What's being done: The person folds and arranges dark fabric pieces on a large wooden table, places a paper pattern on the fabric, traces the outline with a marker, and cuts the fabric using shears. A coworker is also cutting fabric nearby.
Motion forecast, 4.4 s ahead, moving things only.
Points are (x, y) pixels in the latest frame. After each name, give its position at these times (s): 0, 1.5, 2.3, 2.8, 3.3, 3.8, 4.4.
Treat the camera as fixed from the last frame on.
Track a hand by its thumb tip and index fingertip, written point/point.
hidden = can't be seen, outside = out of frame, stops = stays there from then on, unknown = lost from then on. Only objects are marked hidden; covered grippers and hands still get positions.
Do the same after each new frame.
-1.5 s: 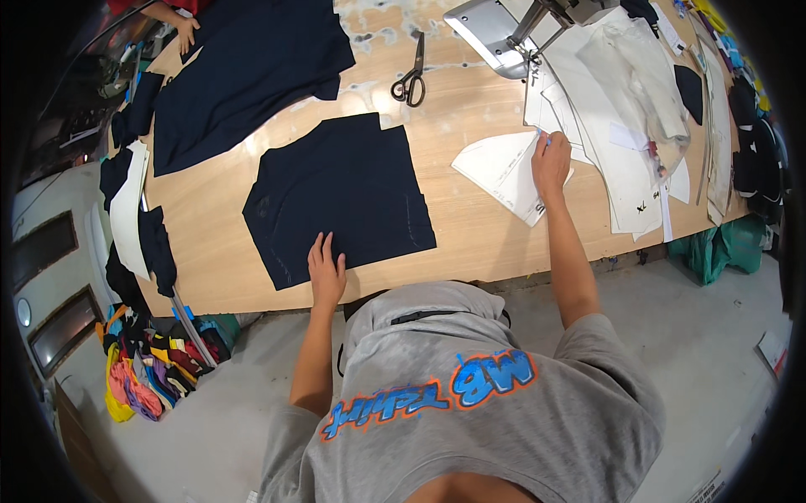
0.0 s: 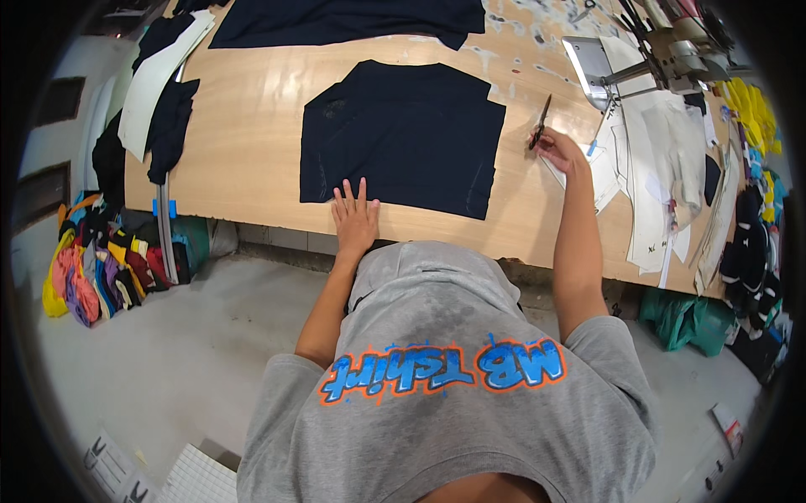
black-handled fabric shears: (540, 127) (443, 277) (412, 266) (407, 263) (408, 265) (404, 264) (405, 259)
right hand: (534, 128)/(530, 127) (428, 286)/(438, 296) (402, 285)/(415, 295) (396, 277)/(409, 287) (397, 280)/(411, 292) (390, 274)/(405, 286) (390, 268)/(404, 281)

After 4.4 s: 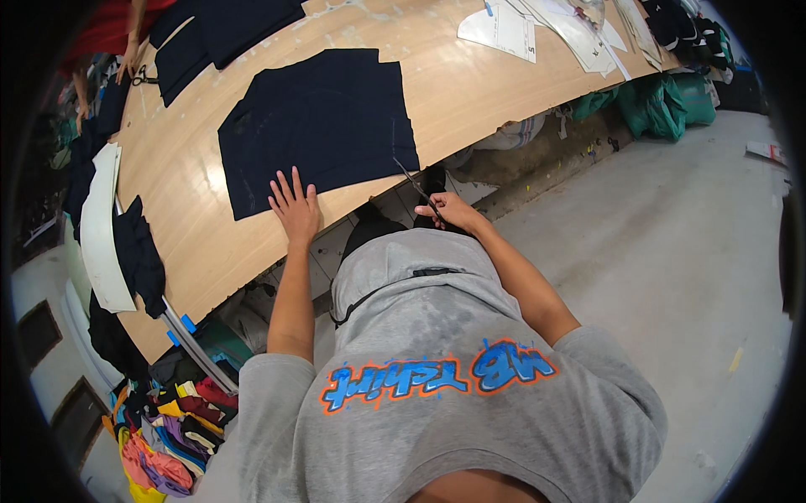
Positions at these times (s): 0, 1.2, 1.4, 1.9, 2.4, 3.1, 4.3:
black-handled fabric shears: (421, 191) (424, 177) (424, 177) (423, 178) (419, 172) (414, 157) (413, 148)
left hand: (312, 188)/(294, 168) (349, 172)/(343, 147) (337, 172)/(327, 148) (340, 177)/(327, 153) unknown
right hand: (414, 210)/(434, 214) (416, 194)/(435, 201) (414, 194)/(433, 202) (410, 192)/(428, 204) (406, 182)/(421, 198) (401, 170)/(414, 186) (401, 162)/(415, 176)

